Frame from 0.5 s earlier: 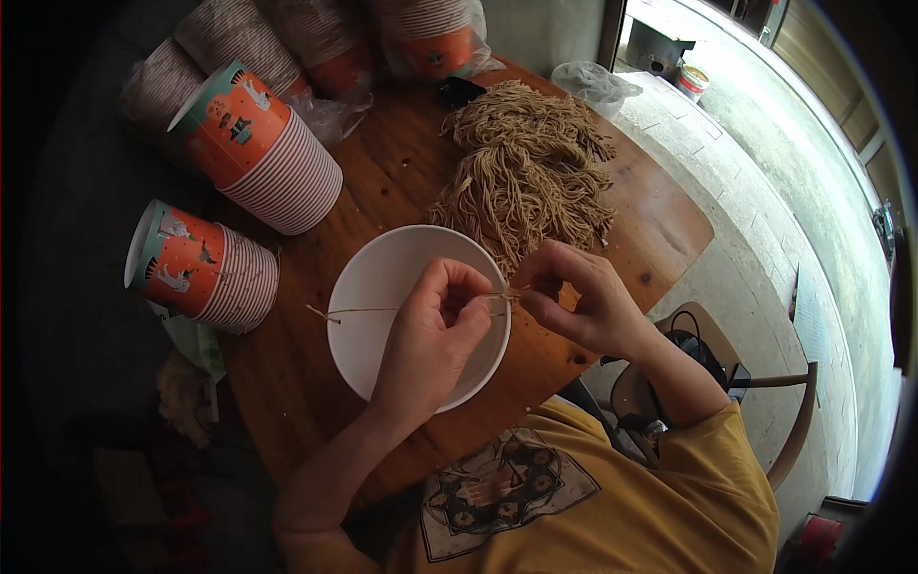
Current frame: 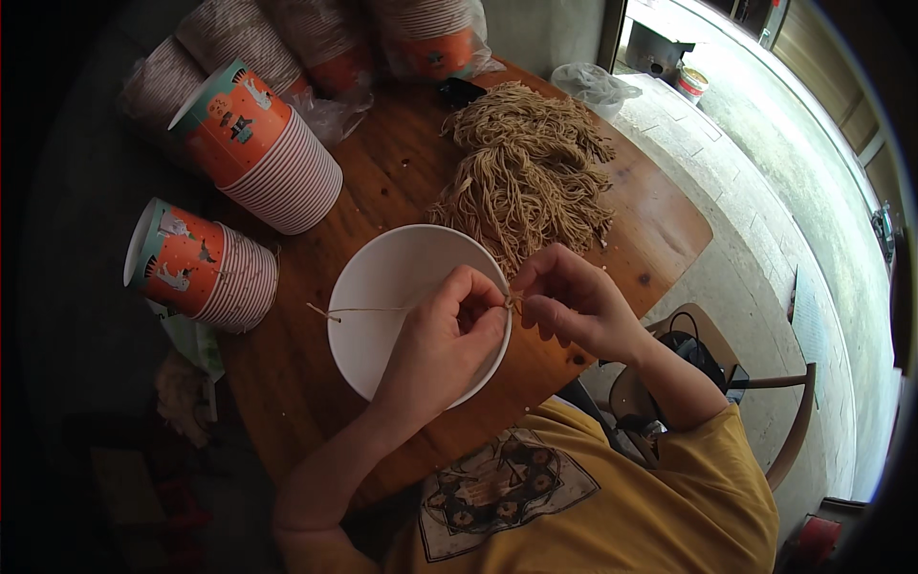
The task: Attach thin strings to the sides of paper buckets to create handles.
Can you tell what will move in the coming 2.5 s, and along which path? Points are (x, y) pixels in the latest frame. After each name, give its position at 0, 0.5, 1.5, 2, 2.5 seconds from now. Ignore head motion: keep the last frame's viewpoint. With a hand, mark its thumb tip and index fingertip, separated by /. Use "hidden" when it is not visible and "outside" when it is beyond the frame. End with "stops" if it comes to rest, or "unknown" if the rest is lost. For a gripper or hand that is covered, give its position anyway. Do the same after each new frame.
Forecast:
left hand: (500, 313)/(493, 306) (502, 312)/(497, 306) (502, 314)/(499, 307) (499, 314)/(492, 311) (503, 348)/(481, 335)
right hand: (531, 302)/(523, 284) (528, 293)/(524, 288) (527, 299)/(526, 297) (539, 285)/(537, 284) (527, 323)/(530, 286)

